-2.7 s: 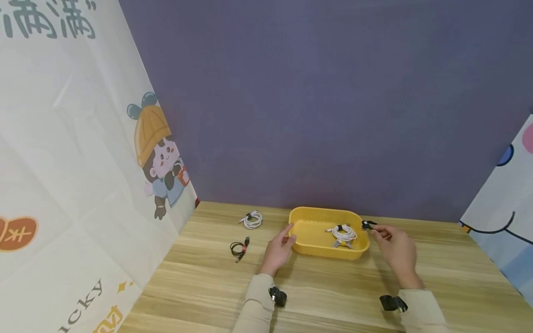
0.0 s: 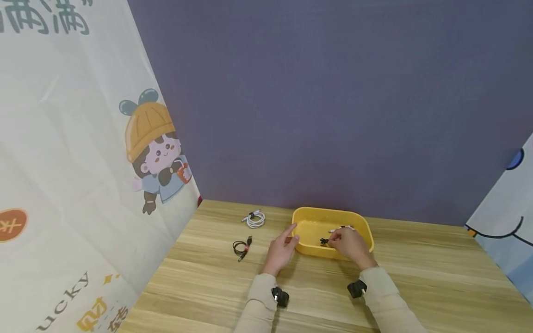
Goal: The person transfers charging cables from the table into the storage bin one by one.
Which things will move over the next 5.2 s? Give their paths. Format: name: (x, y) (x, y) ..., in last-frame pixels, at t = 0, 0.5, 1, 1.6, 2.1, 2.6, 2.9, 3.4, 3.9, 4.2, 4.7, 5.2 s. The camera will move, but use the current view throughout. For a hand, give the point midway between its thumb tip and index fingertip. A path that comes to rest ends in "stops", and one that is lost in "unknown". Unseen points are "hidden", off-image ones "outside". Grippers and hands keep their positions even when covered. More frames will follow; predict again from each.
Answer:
left hand: (299, 231) (300, 231) (295, 238) (296, 238) (296, 237) (296, 237) (297, 238) (296, 238) (296, 238) (295, 238) (294, 237) (272, 234)
right hand: (332, 246) (332, 247) (328, 256) (327, 256) (331, 243) (366, 235) (377, 240) (372, 245) stops

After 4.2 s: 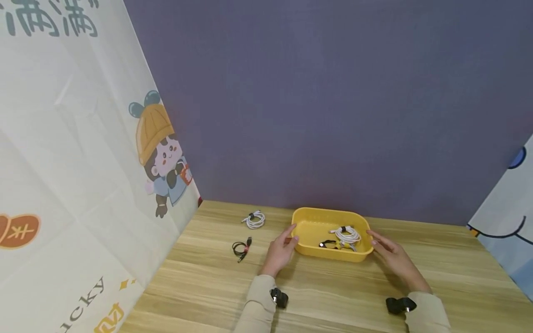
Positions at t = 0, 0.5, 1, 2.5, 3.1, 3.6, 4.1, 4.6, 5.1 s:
black coiled cable with red tie: (242, 249) (242, 249) (242, 249) (244, 251) (244, 251) (244, 249) (255, 245) (260, 243) (264, 242)
left hand: (299, 232) (297, 232) (276, 229) (239, 251) (238, 252) (238, 249) (251, 239) (254, 238) (258, 238)

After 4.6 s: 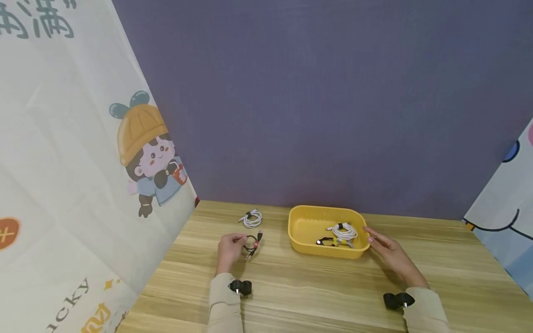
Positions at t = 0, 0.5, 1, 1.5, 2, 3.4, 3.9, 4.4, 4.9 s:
black coiled cable with red tie: (253, 244) (257, 243) (257, 243) (251, 243) (257, 239) (279, 237) (286, 239) (290, 243) (294, 248)
left hand: (247, 239) (252, 239) (252, 237) (248, 238) (254, 234) (274, 236) (281, 237) (288, 238) (294, 242)

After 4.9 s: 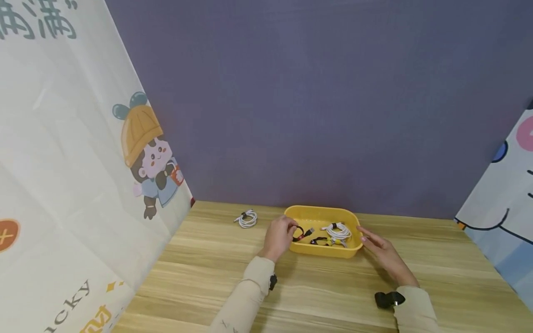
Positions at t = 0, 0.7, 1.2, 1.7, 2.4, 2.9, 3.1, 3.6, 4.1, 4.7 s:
left hand: (300, 228) (302, 231) (299, 237) (299, 236) (297, 237) (295, 240) (297, 240) (301, 233) (290, 225) (267, 226)

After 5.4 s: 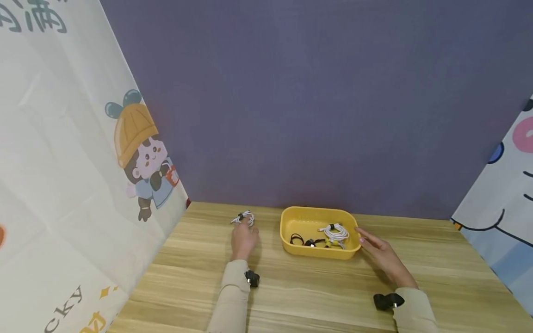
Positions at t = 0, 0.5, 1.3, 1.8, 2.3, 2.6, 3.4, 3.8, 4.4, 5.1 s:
white coiled cable with black tie: (245, 218) (245, 218) (250, 227) (250, 228) (250, 227) (251, 227) (252, 228) (251, 227) (253, 225) (253, 223)
left hand: (254, 223) (252, 226) (247, 231) (245, 231) (243, 230) (243, 230) (243, 227) (243, 226) stops

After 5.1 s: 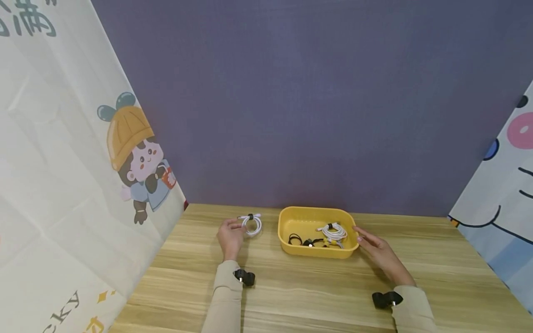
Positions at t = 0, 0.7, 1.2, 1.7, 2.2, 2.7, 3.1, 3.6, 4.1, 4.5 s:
white coiled cable with black tie: (252, 224) (252, 223) (254, 222) (257, 219) (260, 217) (265, 216) (271, 217) (276, 218) (282, 220) (287, 220)
left hand: (243, 224) (247, 225) (249, 224) (252, 221) (254, 219) (259, 218) (266, 219) (271, 219) (278, 220) (283, 221)

